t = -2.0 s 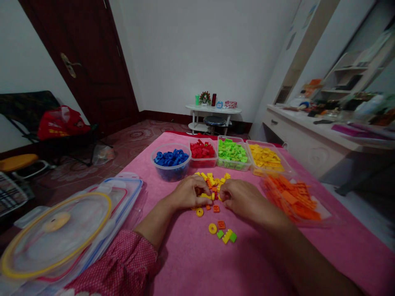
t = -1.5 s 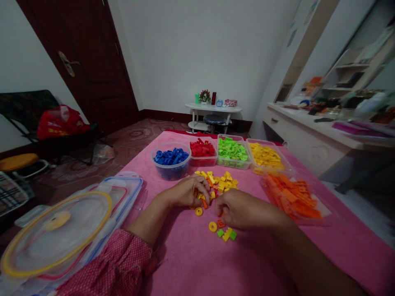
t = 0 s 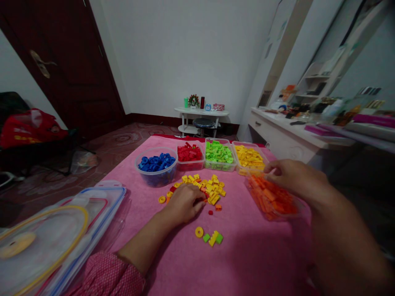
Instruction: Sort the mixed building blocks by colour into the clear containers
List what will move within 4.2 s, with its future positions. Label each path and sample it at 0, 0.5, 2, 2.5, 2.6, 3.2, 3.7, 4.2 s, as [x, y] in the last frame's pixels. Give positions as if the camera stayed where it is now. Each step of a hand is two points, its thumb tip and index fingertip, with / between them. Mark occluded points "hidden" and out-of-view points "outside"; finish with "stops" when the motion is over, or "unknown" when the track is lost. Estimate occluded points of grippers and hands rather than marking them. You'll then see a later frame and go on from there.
left hand: [205, 203]/[207, 203] [200, 196]/[205, 188] [196, 185]/[197, 188] [204, 181]/[198, 180] [205, 180]/[200, 180] [198, 190]/[203, 191] [200, 194]/[204, 192] [197, 194]/[199, 191]
right hand: [267, 174]/[266, 172] [219, 204]/[217, 201] [201, 187]/[201, 188] [203, 183]/[197, 180] [210, 180]/[203, 177] [241, 174]/[238, 172] [209, 196]/[205, 193] [209, 195]/[205, 194]

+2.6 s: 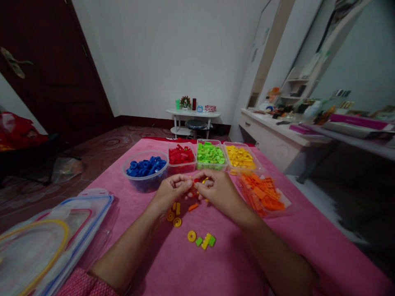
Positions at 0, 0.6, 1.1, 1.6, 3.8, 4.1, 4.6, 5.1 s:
left hand: [195, 182]/[191, 183] [190, 193]/[195, 194] [192, 197]/[196, 194] [189, 196]/[191, 194] [192, 190]/[198, 189] [192, 192]/[198, 190] [192, 194]/[199, 192] [194, 197]/[204, 196]
right hand: [200, 182]/[193, 180] [231, 174]/[228, 172] [201, 198]/[197, 195] [201, 197]/[197, 196] unknown

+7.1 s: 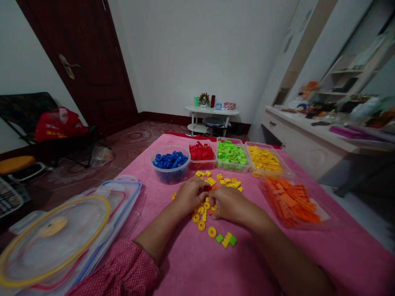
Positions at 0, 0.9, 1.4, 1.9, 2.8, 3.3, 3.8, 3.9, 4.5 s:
small orange block: hidden hidden [217, 188] [215, 189] [217, 180] [218, 178] hidden hidden hidden
left hand: [206, 193]/[211, 189] [202, 183]/[207, 181] [200, 184]/[205, 184] [201, 187]/[206, 185] stops
right hand: [216, 215]/[213, 206] [217, 189]/[218, 191] [214, 150]/[212, 142] [218, 191]/[215, 186] [215, 185]/[216, 184] [217, 177]/[221, 178] [287, 182]/[290, 182] [288, 184]/[291, 183] [206, 146]/[203, 146]

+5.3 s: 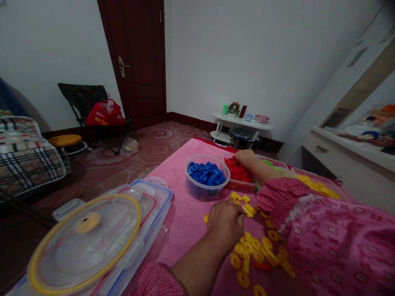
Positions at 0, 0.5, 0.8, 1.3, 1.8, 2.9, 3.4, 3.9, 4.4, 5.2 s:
handful of yellow blocks: hidden hidden hidden hidden hidden hidden hidden hidden [246, 217] [253, 205]
left hand: [242, 216]/[247, 216] [241, 217]/[246, 217] [241, 217]/[246, 218] [240, 217]/[246, 218] [242, 217]/[247, 217] [241, 217]/[246, 218] [241, 217]/[246, 219] [243, 214]/[246, 217] [238, 209]/[246, 206] [255, 208]/[254, 206]
right hand: [238, 160]/[238, 161] [263, 156]/[262, 157] [270, 161]/[267, 159] [239, 164]/[236, 161] [242, 182]/[236, 172] [230, 165]/[230, 166] [243, 170]/[239, 169] [270, 230]/[258, 224] [250, 222]/[241, 211] [262, 212]/[254, 205]

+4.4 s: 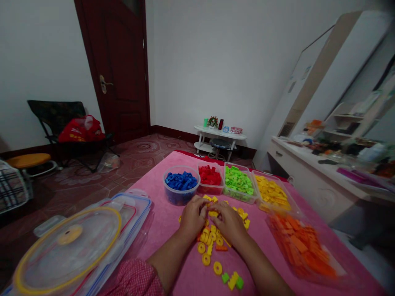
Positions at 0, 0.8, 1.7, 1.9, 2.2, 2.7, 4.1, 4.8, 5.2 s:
small green block: [225, 278] [225, 278] [225, 278] [225, 278] [225, 278] [225, 278] [225, 278] [217, 228] [215, 229]
handful of yellow blocks: [214, 214] [217, 202] [275, 194] [279, 193] hidden hidden hidden hidden hidden
left hand: [205, 207]/[212, 204] [215, 203]/[215, 202] [220, 212]/[220, 222] [220, 213]/[220, 222] [218, 214]/[220, 222] [218, 214]/[218, 223] [212, 219]/[214, 220] [208, 205]/[212, 203] [208, 207]/[212, 205]
right hand: [215, 216]/[209, 209] [220, 205]/[216, 202] [283, 188]/[282, 185] [301, 189]/[288, 184] [316, 182]/[300, 181] [244, 214]/[243, 206] [235, 256]/[231, 253] [216, 219]/[219, 216] [217, 205]/[215, 201]

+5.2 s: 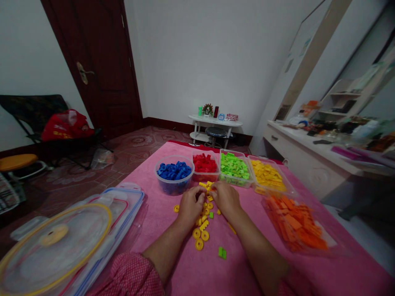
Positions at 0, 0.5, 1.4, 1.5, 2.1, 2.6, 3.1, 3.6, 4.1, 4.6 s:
small green block: [211, 215] [210, 205] [207, 189] [207, 189] [203, 189] [216, 184] [230, 178] hidden hidden hidden
wide green block: [222, 253] [222, 253] [222, 253] [222, 253] [222, 253] [222, 253] [222, 252] [210, 193] hidden hidden
left hand: [203, 195]/[207, 193] [214, 213]/[214, 208] [210, 193]/[214, 193] [207, 190]/[212, 188] [202, 188]/[203, 180] [206, 191]/[206, 181] [226, 270]/[234, 265] [211, 185]/[208, 183] [210, 186]/[206, 183] [203, 186]/[205, 190]
right hand: [212, 192]/[210, 188] [220, 188]/[215, 186] [213, 192]/[210, 193] [213, 193]/[211, 194] [210, 193]/[209, 192] [206, 196]/[200, 189] [228, 179]/[229, 176] [213, 186]/[210, 184] [204, 193]/[202, 191] [248, 149]/[238, 154]

